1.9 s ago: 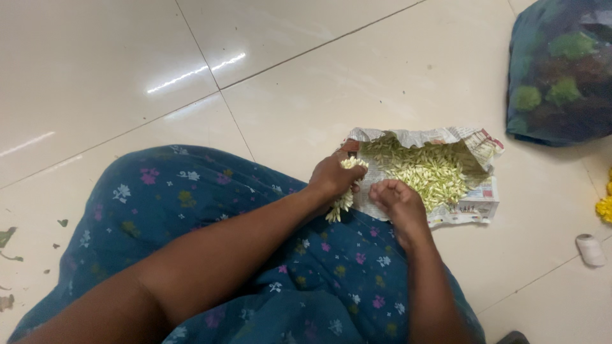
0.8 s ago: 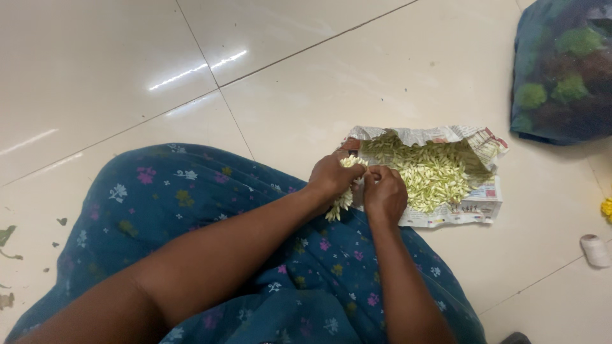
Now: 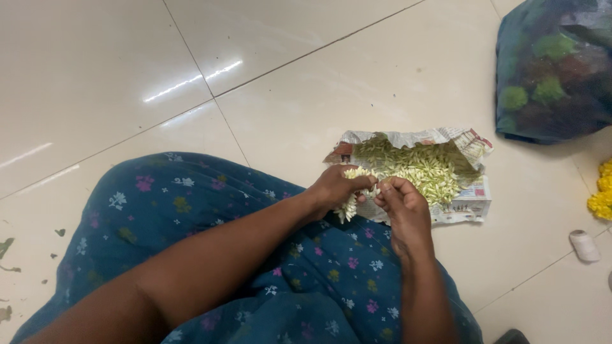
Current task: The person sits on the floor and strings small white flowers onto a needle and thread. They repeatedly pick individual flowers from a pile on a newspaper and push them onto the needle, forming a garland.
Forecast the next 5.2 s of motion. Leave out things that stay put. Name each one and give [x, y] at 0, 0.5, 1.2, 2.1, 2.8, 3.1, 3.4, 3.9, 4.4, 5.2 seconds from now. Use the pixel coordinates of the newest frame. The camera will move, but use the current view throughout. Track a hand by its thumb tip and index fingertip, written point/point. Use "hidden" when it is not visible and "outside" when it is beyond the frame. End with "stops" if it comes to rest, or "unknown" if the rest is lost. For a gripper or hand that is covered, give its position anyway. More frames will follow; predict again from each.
white jasmine garland on needle and thread: [352, 192] [354, 190] [354, 187] [353, 183] [354, 189] [357, 177] [357, 173] [353, 192] [356, 203] [355, 194]
left hand: [373, 180]/[374, 187] [376, 179]/[376, 183] [375, 173]/[375, 180] [371, 171]/[368, 163] [382, 176]/[359, 156] [379, 173]/[369, 170] [381, 166]/[371, 170] [383, 176]/[379, 184] [382, 197]/[380, 206] [379, 196]/[382, 188]
right hand: [384, 184]/[381, 183] [381, 185]/[389, 177] [377, 178]/[377, 177] [373, 195]/[374, 175] [421, 190]/[410, 194] [421, 184]/[412, 192] [420, 183]/[411, 192] [371, 204]/[367, 213] [389, 196]/[383, 200] [414, 190]/[402, 179]

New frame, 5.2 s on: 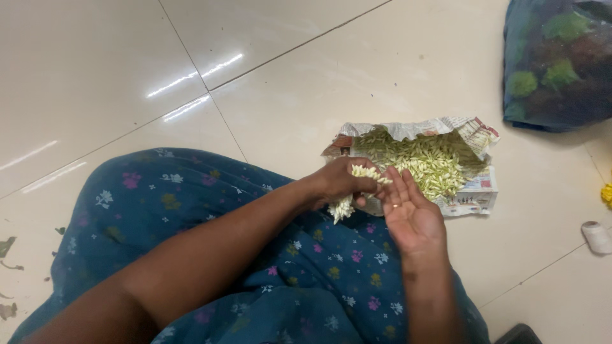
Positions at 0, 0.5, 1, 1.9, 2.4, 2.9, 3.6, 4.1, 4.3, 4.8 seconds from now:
white jasmine garland on needle and thread: [354, 187] [352, 194] [352, 182] [350, 179] [349, 179] [345, 176] [339, 174] [346, 201] [346, 209] [342, 213]
left hand: [378, 188]/[381, 180] [375, 196]/[382, 188] [375, 167]/[369, 156] [373, 156]/[346, 144] [376, 164]/[366, 152] [372, 158]/[357, 141] [359, 157]/[354, 143] [373, 194]/[371, 201] [370, 207]/[369, 209] [365, 210]/[361, 210]
right hand: [415, 181]/[403, 170] [444, 177]/[366, 156] [433, 186]/[366, 164] [440, 179]/[390, 156] [423, 175]/[390, 156] [404, 195]/[391, 184] [512, 228]/[506, 224] [495, 192]/[491, 185] [403, 176]/[402, 163] [393, 177]/[399, 163]

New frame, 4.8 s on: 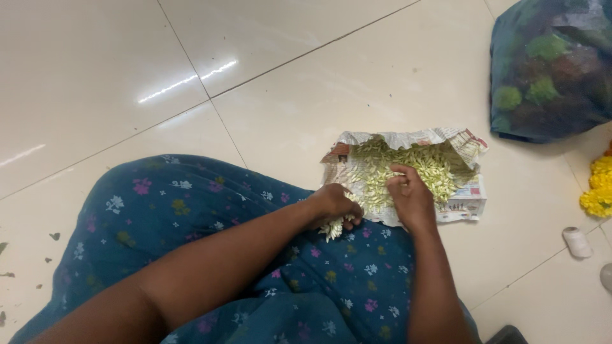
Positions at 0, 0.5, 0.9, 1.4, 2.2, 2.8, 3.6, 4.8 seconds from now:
white jasmine garland on needle and thread: [338, 219] [338, 221] [335, 220] [335, 221] [338, 215] [336, 206] [334, 206] [330, 197]
left hand: [361, 215]/[356, 215] [358, 218]/[354, 221] [355, 218]/[352, 219] [357, 221]/[351, 223] [358, 206]/[354, 211] [354, 195]/[349, 203] [349, 192]/[346, 198] [343, 183]/[340, 186]
right hand: [387, 184]/[392, 171] [358, 186]/[358, 173] [402, 192]/[407, 174] [360, 187]/[363, 183] [379, 183]/[378, 180] [370, 194]/[371, 189] [376, 194]/[378, 193] [366, 185]/[369, 182]

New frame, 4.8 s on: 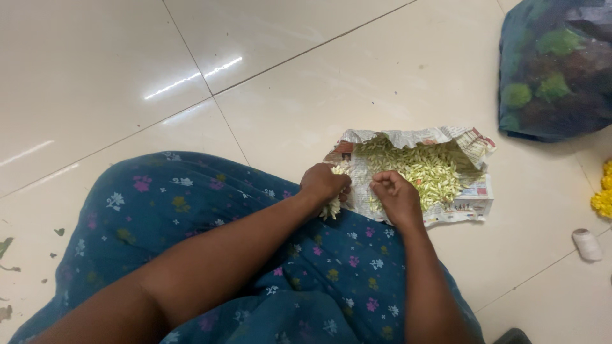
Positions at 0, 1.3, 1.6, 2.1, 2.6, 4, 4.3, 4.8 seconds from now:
small bunch of white jasmine buds: hidden hidden hidden [386, 170] hidden hidden [394, 159] [366, 180]
right hand: [372, 184]/[375, 181] [364, 177]/[369, 180] [361, 176]/[366, 178] [386, 179]/[388, 177] [368, 182]/[372, 182] [360, 179]/[365, 177] [389, 170]/[388, 171] [367, 186]/[370, 185]

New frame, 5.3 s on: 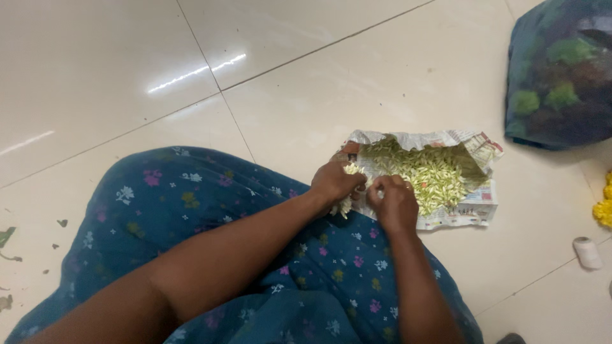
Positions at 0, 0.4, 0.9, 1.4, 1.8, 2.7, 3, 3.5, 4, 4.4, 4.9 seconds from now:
white jasmine garland on needle and thread: [347, 192] [362, 192] [366, 204] [366, 203] [362, 197] [356, 201] [359, 228] [344, 216] stops
small bunch of white jasmine buds: [370, 183] [411, 177] [393, 189] hidden hidden hidden hidden hidden hidden hidden hidden
left hand: [363, 180]/[355, 187] [383, 182]/[382, 187] [391, 195]/[390, 200] [389, 192]/[388, 197] [384, 188]/[381, 192] [377, 192]/[371, 196] [386, 233]/[385, 239] [363, 199]/[354, 208] [362, 194]/[351, 203] [366, 194]/[352, 204] [361, 194]/[350, 203]
right hand: [372, 190]/[376, 191] [413, 191]/[414, 187] [400, 202]/[400, 193] [396, 198]/[394, 191] [389, 199]/[386, 188] [392, 200]/[395, 199] [384, 221]/[377, 210] [402, 188]/[404, 187] [371, 187]/[376, 191] [365, 186]/[375, 191] [371, 192]/[375, 193]

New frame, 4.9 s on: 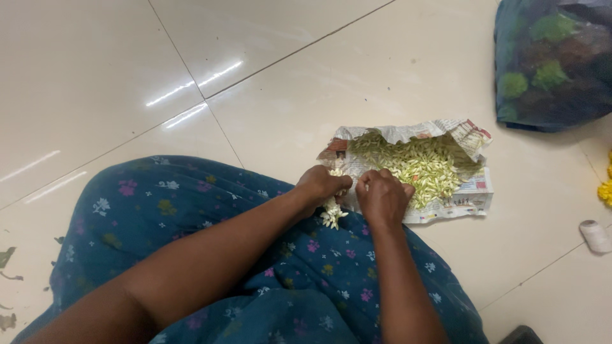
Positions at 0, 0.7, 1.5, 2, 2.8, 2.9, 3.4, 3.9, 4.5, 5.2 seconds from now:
small bunch of white jasmine buds: hidden [364, 182] [360, 181] hidden hidden hidden hidden [385, 157] [405, 171] [418, 186]
right hand: [360, 183]/[364, 183] [361, 182]/[369, 179] [367, 178]/[367, 182] [363, 175]/[368, 180] [357, 189]/[363, 188] [363, 188]/[367, 188] [380, 166]/[382, 166] [381, 161]/[386, 161] [400, 178]/[408, 181] [412, 192]/[425, 196]

